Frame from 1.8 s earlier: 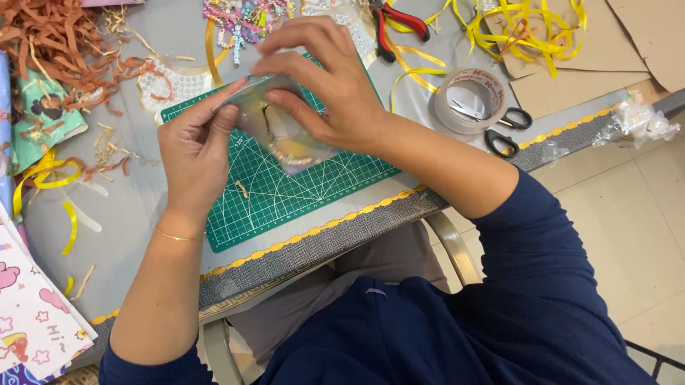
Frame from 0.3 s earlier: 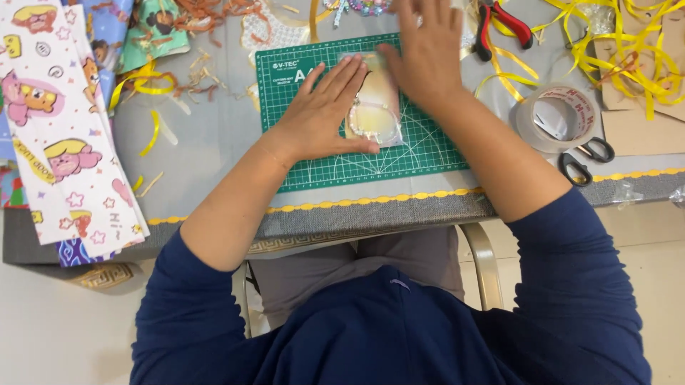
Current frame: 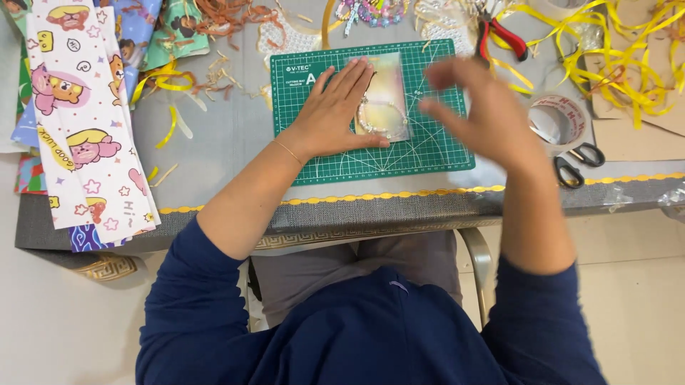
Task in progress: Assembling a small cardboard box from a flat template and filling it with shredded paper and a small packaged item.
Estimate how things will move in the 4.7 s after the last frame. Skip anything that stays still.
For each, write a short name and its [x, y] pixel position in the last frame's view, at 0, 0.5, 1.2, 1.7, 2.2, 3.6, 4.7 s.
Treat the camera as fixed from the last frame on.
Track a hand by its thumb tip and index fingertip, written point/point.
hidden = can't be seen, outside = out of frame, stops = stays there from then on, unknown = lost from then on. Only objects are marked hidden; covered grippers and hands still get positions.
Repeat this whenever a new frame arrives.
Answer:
red and black pliers: [492, 32] [492, 32] [492, 32] [492, 32] [492, 32] [492, 32] [447, 40]
left hand: [387, 145]/[372, 67] [333, 123]/[332, 84] [319, 159]/[327, 158] outside [348, 136]/[349, 66] [377, 114]/[366, 53] [164, 7]/outside
right hand: [423, 103]/[429, 77] [403, 183]/[402, 166] [405, 181]/[407, 167] [404, 180]/[408, 168] [404, 178]/[409, 167] [447, 10]/[437, 6] [441, 62]/[454, 30]

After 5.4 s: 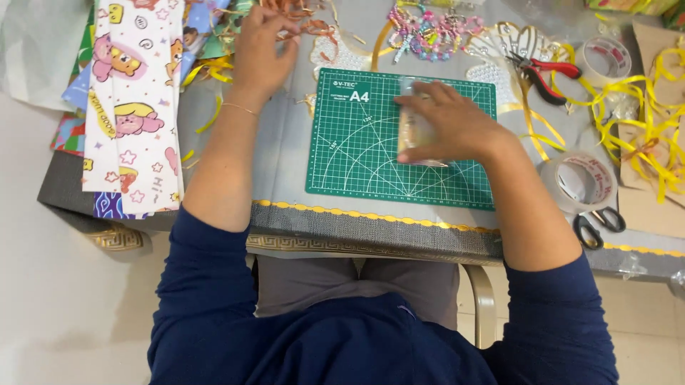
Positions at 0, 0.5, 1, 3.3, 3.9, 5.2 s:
bracelet in clear iridescent packet: [422, 123] [492, 110] [495, 98] stops
brown cardboard box template: hidden hidden hidden hidden [394, 125] [425, 182]
left hand: [295, 38]/[296, 31] [304, 53]/[306, 43] [337, 77]/[344, 68] [295, 27]/[304, 26] [288, 16]/[297, 18] [354, 227]/[344, 236]
right hand: [400, 165]/[393, 99] [459, 108]/[459, 63] [582, 101]/[590, 70] unknown

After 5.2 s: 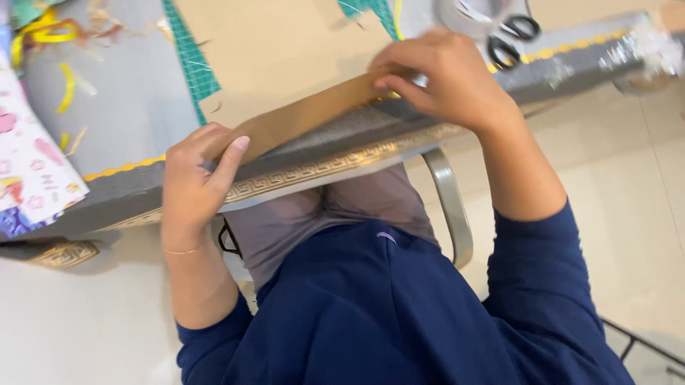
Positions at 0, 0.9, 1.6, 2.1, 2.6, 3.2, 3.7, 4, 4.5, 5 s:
brown cardboard box template: [294, 59] [261, 26] [265, 33] [271, 54] [284, 65] [279, 81] [281, 81] [281, 80] [249, 79] [232, 79]
left hand: [244, 140]/[242, 154] [274, 156]/[244, 105] [268, 165]/[246, 106] [221, 153]/[241, 132] [223, 157]/[230, 152] [207, 105]/[176, 91] [216, 106]/[177, 80] [220, 107]/[176, 79] [166, 25]/outside [255, 105]/[233, 57]
right hand: [376, 79]/[377, 75] [345, 117]/[350, 63] [353, 140]/[348, 65] [373, 128]/[360, 92] [381, 119]/[376, 116] [360, 91]/[389, 32] [277, 111]/[266, 74] [249, 125]/[230, 84] [298, 169]/[282, 123] [309, 103]/[315, 61]

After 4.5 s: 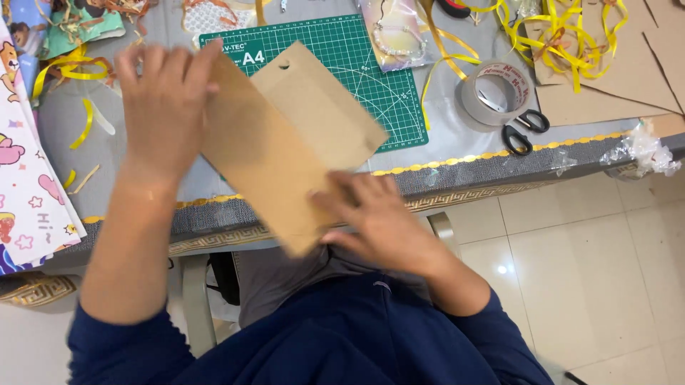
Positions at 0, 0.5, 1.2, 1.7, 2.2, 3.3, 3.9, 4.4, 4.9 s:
brown cardboard box template: [287, 144] [269, 142] [262, 139] [262, 139] stops
left hand: [211, 84]/[216, 43] [287, 167]/[273, 121] [288, 171]/[279, 125] stops
right hand: [324, 235]/[314, 189] [342, 172]/[353, 134] [309, 196]/[306, 151] [307, 201]/[300, 155] [306, 201]/[299, 153] [306, 200]/[301, 153] [306, 200]/[301, 153] [285, 127]/[288, 90] [281, 86]/[274, 39]

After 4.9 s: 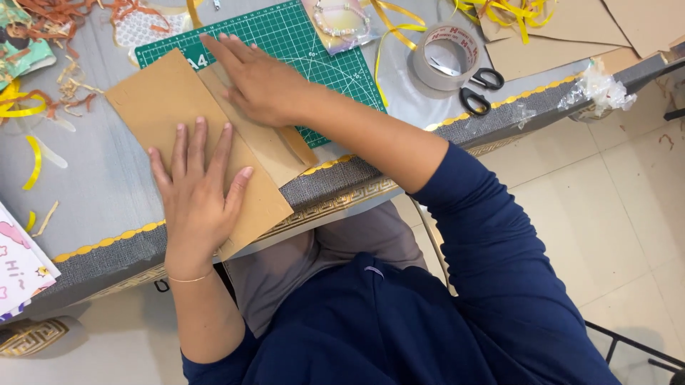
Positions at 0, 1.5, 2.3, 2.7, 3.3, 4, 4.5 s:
brown cardboard box template: [212, 142] [195, 160] [247, 170] [255, 164] [246, 165] [243, 158] [231, 146]
left hand: [249, 170]/[230, 126] [187, 305]/[196, 266] [261, 188]/[224, 144] [263, 192]/[261, 147] [261, 191]/[256, 145] [261, 195]/[210, 147] [270, 208]/[244, 156]
right hand: [227, 88]/[209, 40] [299, 123]/[303, 114] [300, 176]/[259, 154] [289, 202]/[280, 141] [286, 193]/[274, 123] [337, 159]/[309, 137] [318, 116]/[291, 91]

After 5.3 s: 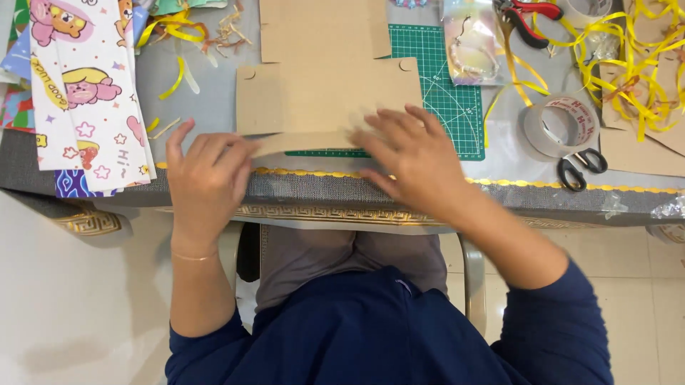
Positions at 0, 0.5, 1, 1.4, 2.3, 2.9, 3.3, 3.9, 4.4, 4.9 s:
brown cardboard box template: [326, 80] [368, 103] [376, 105] [379, 95] [374, 96] [372, 92] [381, 96] [392, 122] [334, 109] [327, 116]
left hand: [241, 154]/[255, 151] [401, 210]/[410, 206] [375, 213]/[387, 177] [405, 176]/[408, 180] [408, 182]/[405, 190] [413, 178]/[408, 184] [404, 186]/[413, 177] [344, 190]/[343, 202] [343, 205]/[323, 190] [297, 172]/[292, 183]
right hand: [365, 174]/[358, 137] [426, 202]/[424, 188] [448, 184]/[452, 188] [423, 168]/[426, 170] [426, 171]/[418, 165] [416, 182]/[416, 174] [412, 190]/[408, 188] [468, 210]/[463, 209] [338, 231]/[333, 191] [356, 197]/[344, 187]

